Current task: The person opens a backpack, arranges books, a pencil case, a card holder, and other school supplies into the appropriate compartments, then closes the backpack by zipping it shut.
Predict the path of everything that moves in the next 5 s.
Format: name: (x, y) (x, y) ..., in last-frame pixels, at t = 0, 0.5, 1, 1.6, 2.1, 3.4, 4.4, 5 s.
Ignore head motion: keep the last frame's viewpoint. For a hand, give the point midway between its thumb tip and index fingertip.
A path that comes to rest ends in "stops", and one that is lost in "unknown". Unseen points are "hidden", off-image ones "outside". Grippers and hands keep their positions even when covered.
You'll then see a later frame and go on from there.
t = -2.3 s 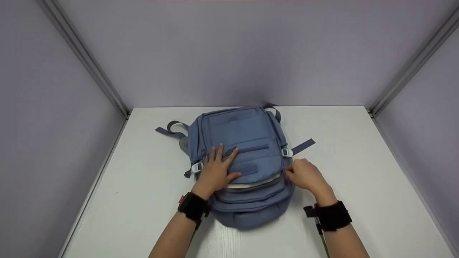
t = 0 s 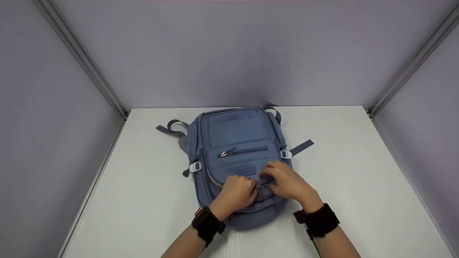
left hand: (250, 190) (249, 190) (241, 192) (230, 193) (217, 193) (209, 186) (198, 165) (196, 156)
right hand: (264, 181) (263, 184) (263, 184) (264, 184) (264, 184) (255, 186) stops

